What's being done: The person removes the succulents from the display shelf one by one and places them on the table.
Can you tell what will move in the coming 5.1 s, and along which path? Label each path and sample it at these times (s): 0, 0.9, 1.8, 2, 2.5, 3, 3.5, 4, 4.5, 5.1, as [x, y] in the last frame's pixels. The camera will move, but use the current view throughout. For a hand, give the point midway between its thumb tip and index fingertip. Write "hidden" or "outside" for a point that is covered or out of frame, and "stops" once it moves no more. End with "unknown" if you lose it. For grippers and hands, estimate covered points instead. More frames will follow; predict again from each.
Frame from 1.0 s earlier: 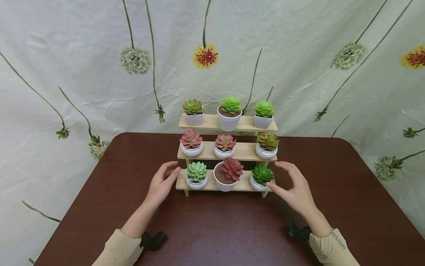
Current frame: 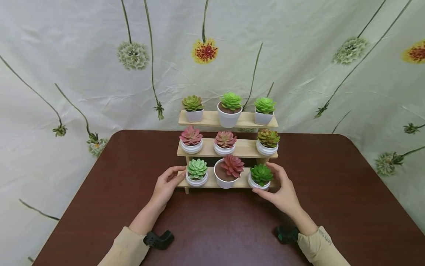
dark green succulent in round white pot: [260, 177] [228, 205] [214, 207] stops
dark red succulent in large white pot: [228, 171] [228, 171] [228, 171] [228, 171] [228, 171] [228, 171] [229, 171] [233, 173] [239, 184] [242, 195]
right hand: [252, 177] [219, 204] [204, 206] [206, 204] [219, 193] [228, 180] [226, 172] [225, 175] [230, 186] [234, 196]

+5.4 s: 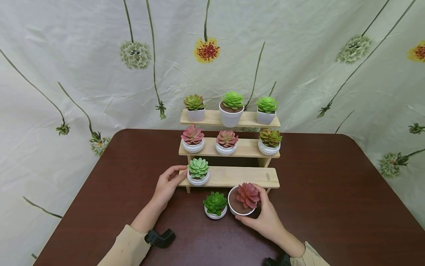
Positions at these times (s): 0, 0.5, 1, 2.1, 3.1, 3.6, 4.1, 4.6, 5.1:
pale mint succulent in round white pot: [199, 171] [199, 171] [199, 171] [199, 171] [198, 170] [199, 173] [210, 177] [234, 183] [258, 186]
right hand: [234, 199] [233, 199] [233, 193] [201, 172] [188, 167] [187, 169] [197, 174] [222, 179] [245, 182]

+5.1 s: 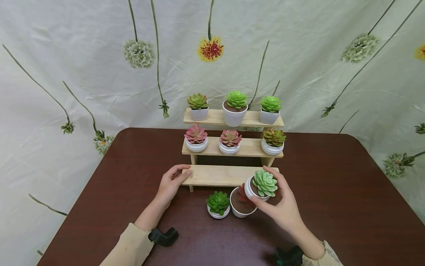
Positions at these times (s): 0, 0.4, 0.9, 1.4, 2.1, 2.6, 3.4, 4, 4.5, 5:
pale mint succulent in round white pot: [262, 186] [275, 190] [277, 196] [273, 200] [271, 201] stops
olive-red succulent in round white pot: [273, 141] [273, 141] [273, 141] [273, 141] [273, 141] [273, 141] [273, 141] [273, 140] [276, 143] [286, 150]
right hand: [249, 182] [263, 185] [265, 192] [262, 198] [259, 198] [263, 187] [272, 155] [269, 145] [270, 147] [279, 156]

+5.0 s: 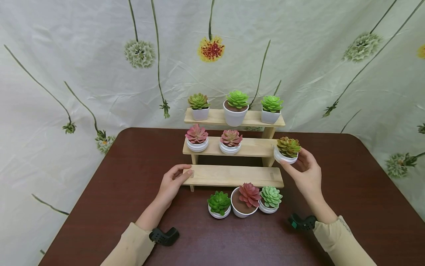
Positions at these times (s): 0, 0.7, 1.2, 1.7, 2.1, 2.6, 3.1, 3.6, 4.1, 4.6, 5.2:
olive-red succulent in round white pot: [287, 150] [298, 172] [299, 184] [297, 190] [295, 194] [293, 196] stops
right hand: [280, 156] [291, 176] [290, 185] [289, 191] [286, 196] [285, 196] [285, 187] [273, 171] [252, 153] [235, 143] [223, 142]

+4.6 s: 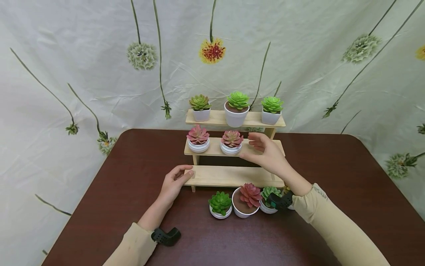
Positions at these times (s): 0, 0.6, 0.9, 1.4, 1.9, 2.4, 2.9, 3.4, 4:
pink-green succulent in round white pot: [232, 142] [232, 142] [232, 142] [236, 144] [254, 148] [275, 154] [293, 159] [300, 165] [304, 173]
right hand: [236, 144] [224, 143] [221, 144] [226, 146] [243, 150] [264, 154] [282, 159] [290, 164] [295, 173]

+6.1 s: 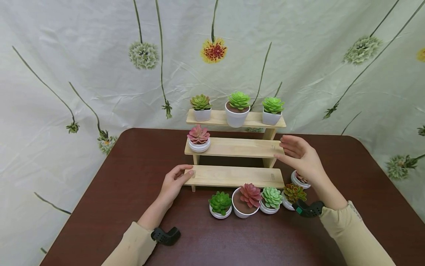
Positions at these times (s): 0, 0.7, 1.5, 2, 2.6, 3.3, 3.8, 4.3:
pink succulent in round white pot: [199, 139] [199, 139] [199, 139] [199, 139] [199, 138] [201, 138] [210, 140] [223, 141]
right hand: [271, 145] [236, 139] [208, 139] [199, 138] [190, 139] [191, 141] [199, 143] [212, 145]

